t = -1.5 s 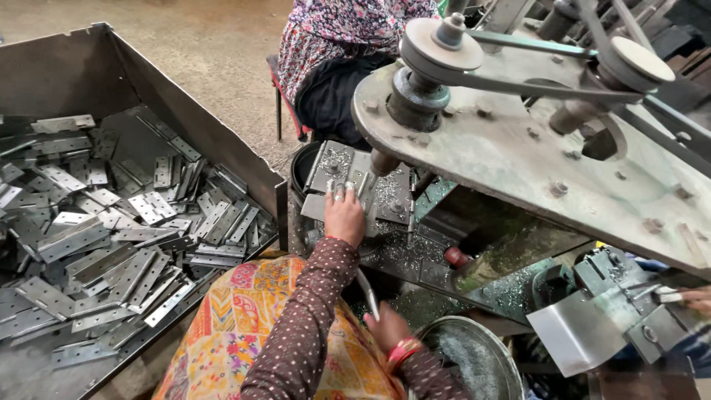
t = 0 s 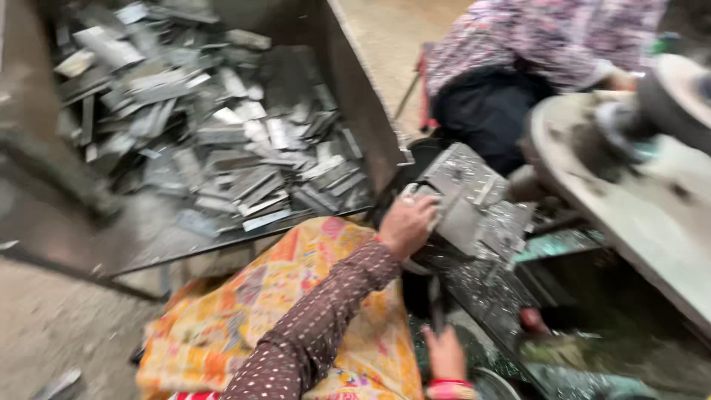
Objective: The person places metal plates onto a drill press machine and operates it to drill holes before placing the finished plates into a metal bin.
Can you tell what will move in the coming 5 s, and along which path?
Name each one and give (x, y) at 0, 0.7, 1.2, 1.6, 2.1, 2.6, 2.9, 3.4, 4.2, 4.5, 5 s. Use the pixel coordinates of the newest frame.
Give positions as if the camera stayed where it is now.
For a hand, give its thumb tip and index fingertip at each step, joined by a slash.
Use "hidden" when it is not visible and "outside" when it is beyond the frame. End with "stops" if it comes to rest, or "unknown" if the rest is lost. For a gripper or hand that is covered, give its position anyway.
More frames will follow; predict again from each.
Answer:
bent metal lever handle: (435, 300) (446, 309) (438, 306) (437, 308) (439, 301) (430, 306) (421, 308) (425, 310) (434, 303) (422, 311) (439, 301)
steel hinge plate: hidden (322, 184) (392, 167) (453, 224) (468, 208) (469, 206) (474, 202) (479, 193) (479, 187) stops
left hand: (429, 219)/(434, 210) (323, 209)/(321, 210) (377, 187)/(384, 175) (449, 240)/(448, 219) (462, 228)/(463, 212) (462, 227)/(464, 214) (465, 221)/(468, 209) (469, 216)/(472, 207) stops

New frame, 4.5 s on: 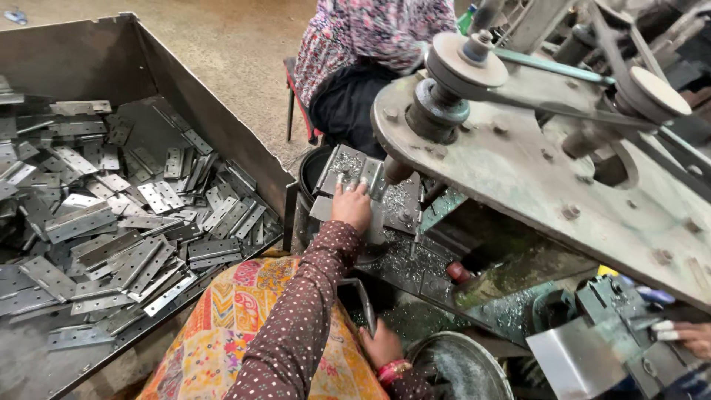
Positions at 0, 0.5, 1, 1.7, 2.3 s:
bent metal lever handle: (367, 304) (374, 289) (369, 301) (375, 294) (376, 288)
steel hinge plate: (368, 176) (367, 172) (369, 174) (368, 211) (369, 206)
left hand: (366, 201)/(368, 196) (365, 199)/(366, 196) (366, 202)/(368, 200) (383, 223)/(384, 216) (363, 219)/(357, 198)
right hand: (363, 325)/(379, 317) (372, 313)/(389, 312) (364, 324)/(375, 322) (368, 314)/(384, 313) (367, 309)/(388, 306)

